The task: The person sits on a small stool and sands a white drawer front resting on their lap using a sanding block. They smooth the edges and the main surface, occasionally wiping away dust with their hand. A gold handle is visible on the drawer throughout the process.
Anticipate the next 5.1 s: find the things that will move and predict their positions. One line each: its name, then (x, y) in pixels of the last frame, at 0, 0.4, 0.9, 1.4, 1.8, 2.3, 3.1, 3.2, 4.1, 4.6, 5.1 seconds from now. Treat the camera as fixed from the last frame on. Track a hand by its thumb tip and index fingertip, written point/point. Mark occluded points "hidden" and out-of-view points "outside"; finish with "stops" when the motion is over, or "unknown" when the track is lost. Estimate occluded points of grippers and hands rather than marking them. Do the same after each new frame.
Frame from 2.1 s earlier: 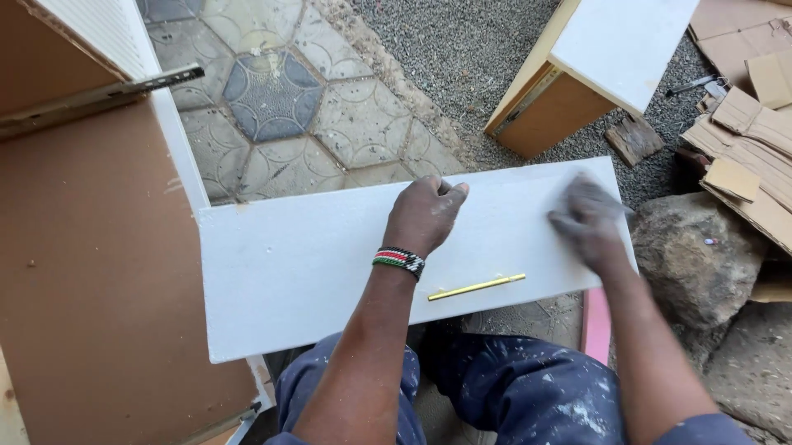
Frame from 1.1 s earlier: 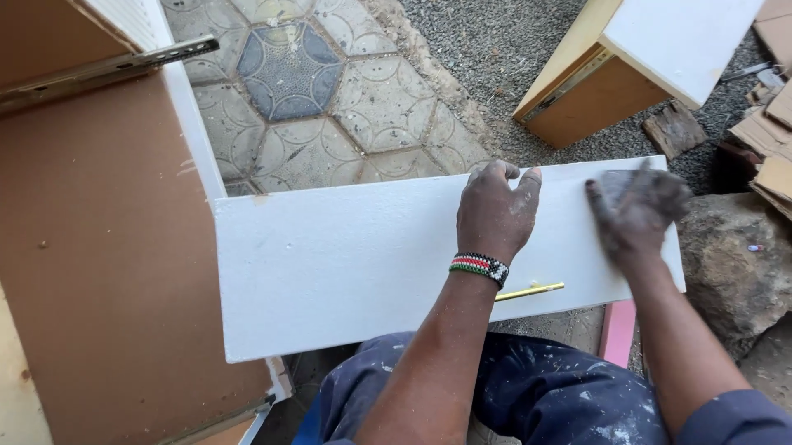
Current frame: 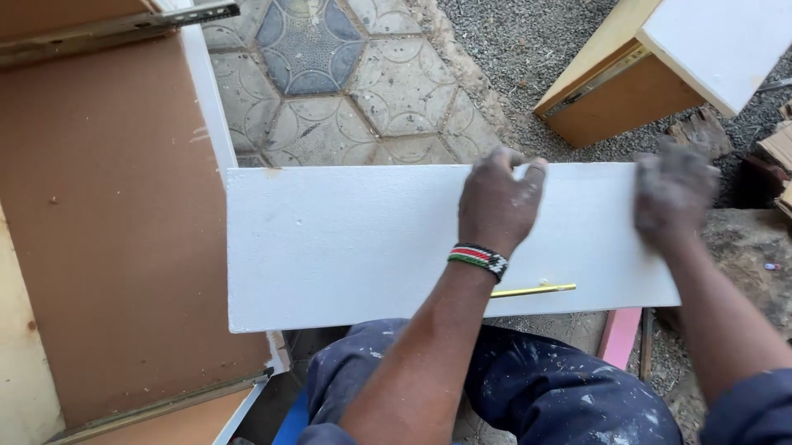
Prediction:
grey sanding block: (671, 179) (548, 177) (512, 172) (617, 170) (674, 186) (540, 186) (606, 160) (695, 197) (529, 204) (550, 213) (576, 251)
left hand: (541, 160)/(523, 162) (557, 176)/(539, 178) (549, 153)/(543, 154) (545, 149)/(545, 155) (523, 153)/(528, 164) (505, 150)/(505, 163) (512, 151)/(509, 163) (526, 150)/(525, 165) (522, 163)/(515, 172) (566, 186)/(548, 195) (608, 204)/(588, 210)
right hand: (630, 160)/(655, 162) (513, 196)/(519, 146) (556, 162)/(581, 125) (585, 156)/(615, 129) (648, 164)/(677, 142) (506, 188)/(535, 140) (569, 155)/(604, 129) (677, 159)/(732, 143) (510, 196)/(527, 156) (524, 205)/(551, 163) (540, 248)/(588, 202)

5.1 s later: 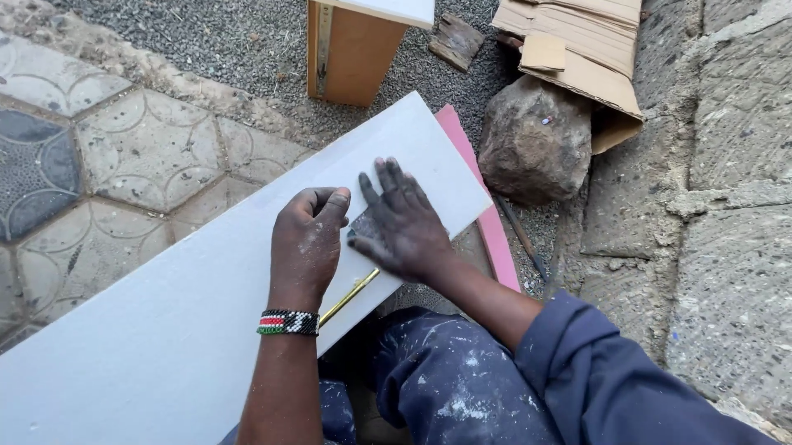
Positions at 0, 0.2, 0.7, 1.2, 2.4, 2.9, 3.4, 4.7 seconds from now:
grey sanding block: (376, 226) (400, 184) (404, 246) (477, 192) (505, 196) (469, 132) (453, 112) (413, 162)
left hand: (346, 187)/(345, 194) (364, 189)/(362, 198) (379, 190)/(368, 192) (449, 209)/(430, 197) (403, 184)/(339, 128) (406, 182)/(338, 128) (400, 180)/(336, 132) (358, 164)/(319, 142)
right hand: (344, 245)/(358, 177) (373, 188)/(402, 136) (416, 285)/(386, 228) (500, 198)/(496, 143) (473, 189)/(512, 157) (440, 122)/(480, 90) (424, 104)/(467, 68) (419, 186)/(408, 170)

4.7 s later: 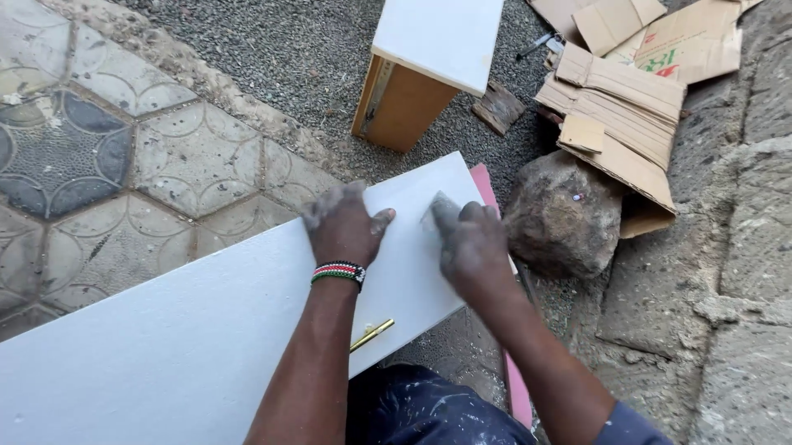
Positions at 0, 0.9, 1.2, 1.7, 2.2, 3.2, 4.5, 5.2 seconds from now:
grey sanding block: (445, 219) (440, 192) (458, 178) (446, 189) (448, 189) (463, 184) (449, 190) (461, 181)
left hand: (392, 211)/(358, 183) (403, 225)/(354, 192) stops
right hand: (447, 243)/(439, 226) (431, 222)/(434, 173) (448, 200)/(460, 160) (440, 210)/(450, 172) (442, 220)/(449, 168) (461, 211)/(457, 164) (446, 213)/(439, 168) (459, 202)/(455, 164)

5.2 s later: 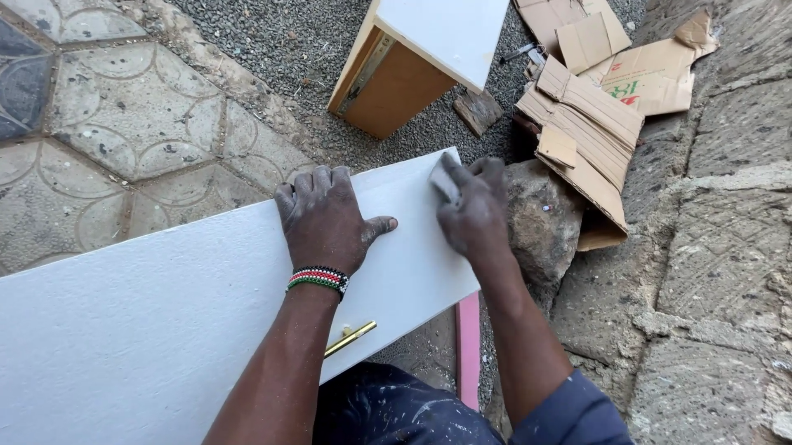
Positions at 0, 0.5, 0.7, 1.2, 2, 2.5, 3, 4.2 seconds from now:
grey sanding block: (452, 180) (451, 189) (446, 188) (502, 206) (483, 221) (475, 219) (464, 217) (470, 222)
left hand: (390, 220)/(344, 184) (394, 219)/(342, 180) (395, 218)/(341, 178) (433, 265)/(422, 212) (443, 180)/(409, 135) (491, 290)/(490, 240) (461, 206)/(441, 154) (475, 226)/(472, 188)
right hand: (447, 202)/(447, 162) (450, 216)/(455, 170) (447, 211)/(453, 163) (494, 209)/(527, 185) (505, 211)/(508, 212) (509, 205)/(494, 215) (510, 211)/(500, 215) (521, 213)/(507, 219)

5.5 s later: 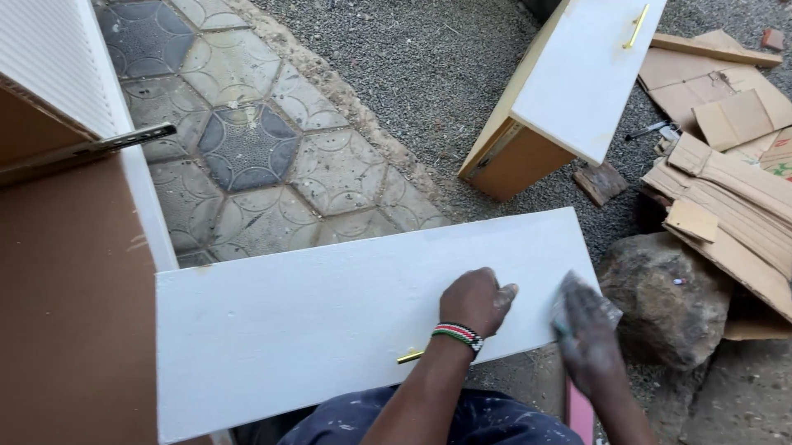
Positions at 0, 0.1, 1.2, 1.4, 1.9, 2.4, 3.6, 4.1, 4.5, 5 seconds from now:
grey sanding block: (584, 311) (541, 343) (547, 335) (547, 335) (547, 335) (535, 326) (594, 340) (567, 352) (614, 339) (596, 351)
left hand: (513, 287)/(491, 295) (517, 293)/(495, 300) (512, 300)/(500, 303) (544, 335)/(542, 337) (558, 347)/(558, 337) (537, 337)/(530, 335) (543, 303)/(530, 301) (538, 313)/(526, 303) (541, 321)/(530, 314) (536, 322)/(531, 308)
right hand: (556, 327)/(569, 287) (534, 369)/(533, 321) (600, 352)/(595, 337) (569, 357)/(567, 342) (566, 359)/(547, 352) (526, 338)/(529, 335) (580, 368)/(582, 312) (545, 367)/(557, 336) (577, 340)/(623, 329) (557, 325)/(611, 322)

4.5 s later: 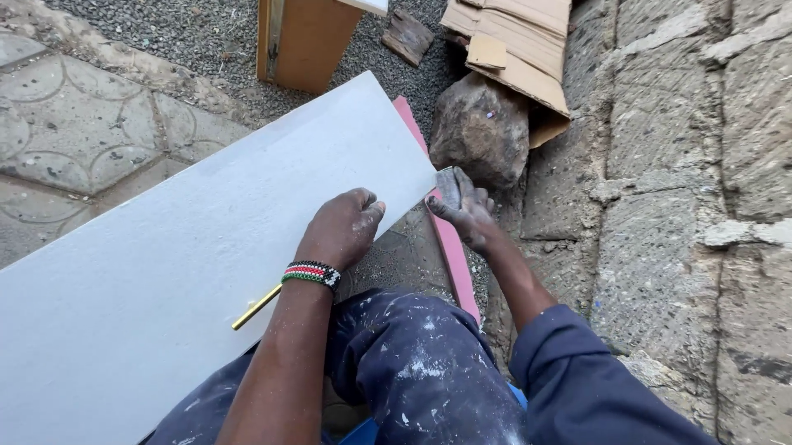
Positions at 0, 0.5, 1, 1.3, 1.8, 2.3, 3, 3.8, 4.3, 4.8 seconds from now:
grey sanding block: (450, 190) (439, 208) (468, 191) (467, 199) (438, 204) (421, 221) (423, 212) (399, 227) (397, 235) (413, 202)
left hand: (381, 205)/(374, 201) (380, 206)/(374, 194) (384, 211)/(374, 194) (385, 209)/(375, 196) (379, 202)/(374, 198) (377, 197)/(372, 195) (373, 194)/(363, 192) (376, 197)/(365, 193) (370, 194)/(362, 193) (362, 203)/(341, 212)
right hand: (423, 205)/(460, 176) (403, 200)/(449, 174) (437, 181)/(482, 178) (435, 192)/(479, 179) (434, 238)/(428, 196) (417, 257)/(417, 205) (416, 238)/(419, 200) (395, 265)/(386, 212) (397, 270)/(387, 216) (398, 236)/(413, 187)

